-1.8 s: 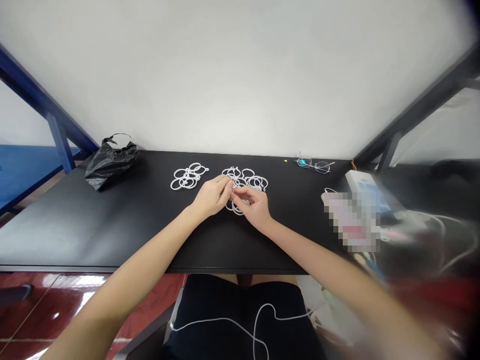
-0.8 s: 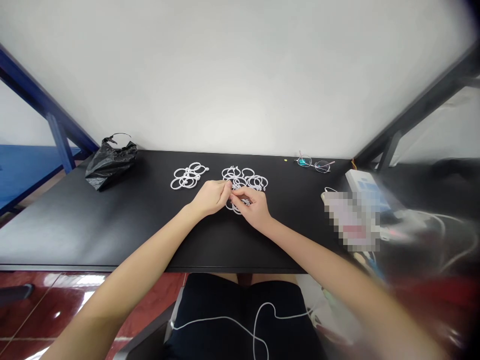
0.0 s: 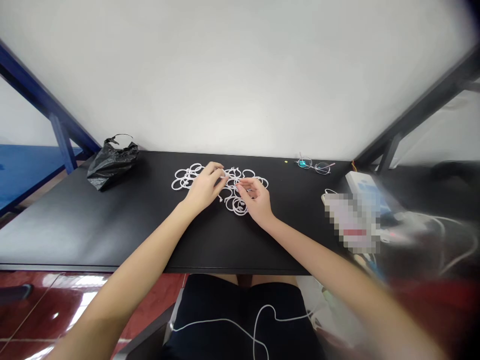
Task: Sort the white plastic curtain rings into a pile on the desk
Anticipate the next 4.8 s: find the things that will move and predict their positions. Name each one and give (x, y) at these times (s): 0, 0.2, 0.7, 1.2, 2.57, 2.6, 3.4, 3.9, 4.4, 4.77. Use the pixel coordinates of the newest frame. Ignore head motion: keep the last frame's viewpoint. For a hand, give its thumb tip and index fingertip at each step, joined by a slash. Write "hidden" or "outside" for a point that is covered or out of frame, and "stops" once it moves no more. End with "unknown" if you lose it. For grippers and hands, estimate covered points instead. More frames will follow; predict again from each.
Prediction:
white plastic curtain ring: (223, 177) (199, 164) (196, 168) (192, 172) (192, 172) (192, 172) (192, 172) hidden hidden hidden
white plastic curtain ring: (225, 194) (225, 194) (225, 194) (227, 193) (233, 192) (233, 191) (232, 191) (190, 164) (189, 172) (186, 172)
left hand: (226, 177)/(224, 179) (207, 168)/(206, 171) (214, 174)/(213, 175) (225, 186)/(226, 187) (234, 183)/(232, 198) (233, 184)/(232, 197) (231, 186)/(231, 200) (199, 161)/(196, 165) (197, 170)/(191, 170) (206, 168)/(206, 169)
right hand: (238, 186)/(239, 182) (238, 187)/(238, 184) (238, 189)/(236, 189) (238, 190)/(235, 190) (237, 191)/(238, 194) (237, 191)/(237, 193) (235, 191)/(237, 195) (243, 185)/(240, 187) (231, 196)/(234, 200) (222, 210)/(227, 206)

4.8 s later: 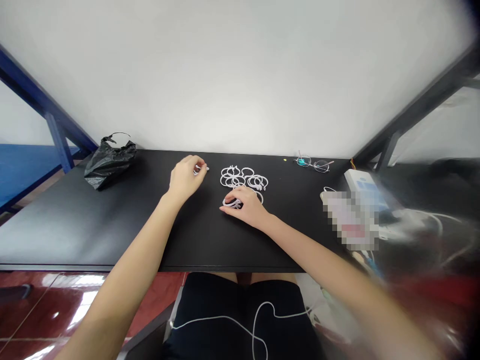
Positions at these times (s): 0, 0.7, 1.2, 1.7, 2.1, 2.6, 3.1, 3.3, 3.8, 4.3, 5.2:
white plastic curtain ring: (229, 200) (229, 191) (230, 187) (229, 185) (230, 183) (227, 183) (218, 178) (220, 180) (225, 183) (224, 183) (179, 166)
white plastic curtain ring: hidden hidden hidden hidden (234, 186) (232, 188) (220, 193) stops
left hand: (205, 166)/(205, 168) (233, 184)/(234, 183) (231, 182)/(231, 179) (230, 179)/(227, 176) (226, 176)/(227, 175) (226, 175)/(228, 174) (221, 170)/(222, 166) (223, 171)/(224, 168) (226, 173)/(229, 172) (233, 183)/(230, 181) (183, 162)/(181, 164)
right hand: (221, 208)/(226, 205) (229, 195)/(230, 198) (233, 193)/(232, 195) (235, 191)/(234, 193) (235, 190)/(236, 183) (233, 192)/(236, 181) (236, 189)/(237, 184) (231, 193)/(234, 184) (234, 190)/(233, 188) (232, 191)/(232, 190) (238, 188)/(236, 184)

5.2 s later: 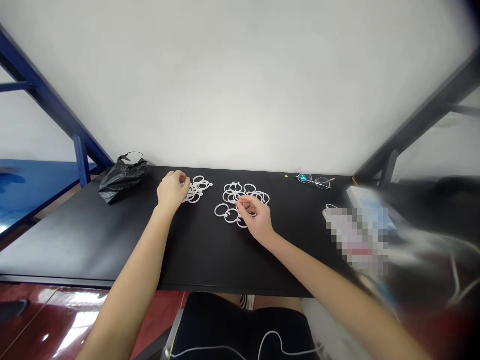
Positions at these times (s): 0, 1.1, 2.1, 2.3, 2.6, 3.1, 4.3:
white plastic curtain ring: (221, 210) (225, 209) (233, 205) (233, 207) (233, 209) (234, 208) (202, 188)
left hand: (188, 180)/(187, 182) (225, 206)/(231, 199) (237, 204)/(238, 202) (236, 204)/(232, 214) (235, 202)/(229, 216) (236, 204)/(235, 211) (204, 190)/(204, 190)
right hand: (239, 206)/(237, 202) (239, 208)/(235, 203) (235, 211)/(230, 209) (235, 213)/(231, 214) (234, 214)/(230, 215) (236, 211)/(231, 212) (245, 202)/(243, 201)

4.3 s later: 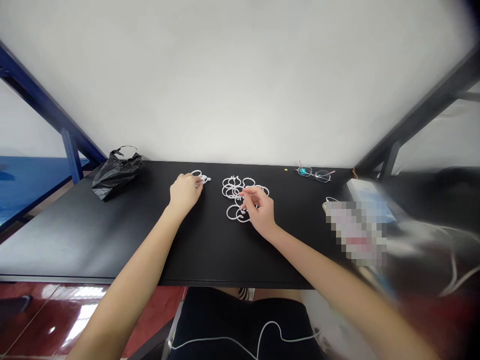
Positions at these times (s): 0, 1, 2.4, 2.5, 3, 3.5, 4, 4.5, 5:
white plastic curtain ring: (228, 191) (229, 191) (230, 194) (231, 194) (233, 196) (236, 189) (236, 185) stops
white plastic curtain ring: hidden hidden (233, 196) (234, 196) (234, 201) (235, 206) (234, 202) (227, 205) (221, 205)
left hand: (202, 183)/(202, 184) (226, 197)/(229, 194) (229, 191)/(235, 187) (230, 192)/(235, 187) (230, 193)/(234, 189) (236, 201)/(238, 191) (237, 202)/(239, 190) (234, 194)/(236, 187) (234, 191)/(235, 186)
right hand: (245, 195)/(243, 194) (243, 195)/(241, 195) (244, 195)/(242, 195) (244, 195)/(242, 195) (237, 198)/(239, 193) (236, 201)/(243, 188) (238, 199)/(241, 191) (241, 197)/(240, 193) (223, 217)/(228, 211)

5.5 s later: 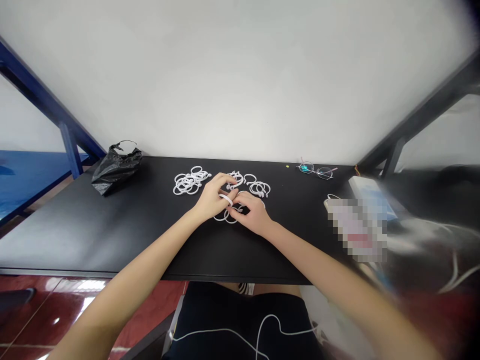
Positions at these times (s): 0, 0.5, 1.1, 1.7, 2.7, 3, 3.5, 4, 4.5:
white plastic curtain ring: (235, 181) (232, 175) (232, 182) (233, 184) (238, 192) (240, 195) (240, 198) (202, 178) hidden
white plastic curtain ring: (226, 199) (237, 188) (251, 188) (255, 192) hidden hidden hidden hidden hidden
left hand: (237, 191)/(238, 185) (236, 190)/(234, 175) (235, 191)/(235, 185) (235, 189)/(234, 189) (240, 202)/(239, 188) (242, 206)/(244, 188) (242, 208)/(243, 193) (209, 181)/(204, 173) (226, 200)/(227, 192)
right hand: (228, 207)/(229, 209) (242, 192)/(241, 195) (249, 188)/(247, 187) (255, 192)/(247, 192) (238, 196)/(236, 190) (242, 193)/(240, 193) (243, 193)/(241, 195) (248, 188)/(246, 185) (243, 193)/(241, 195)

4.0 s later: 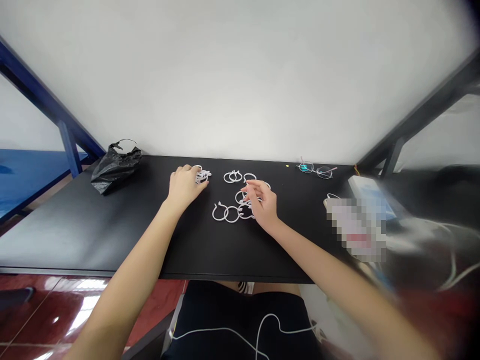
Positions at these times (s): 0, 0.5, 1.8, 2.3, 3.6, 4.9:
white plastic curtain ring: (220, 212) (220, 212) (235, 190) (238, 194) (238, 197) (213, 184)
left hand: (209, 180)/(204, 172) (225, 199)/(227, 191) (242, 194)/(233, 193) (245, 206)/(246, 187) (245, 202)/(248, 195) (226, 185)/(226, 180)
right hand: (248, 188)/(246, 184) (243, 192)/(241, 194) (239, 195)/(240, 191) (242, 190)/(239, 192) (245, 190)/(241, 192) (225, 220)/(227, 207)

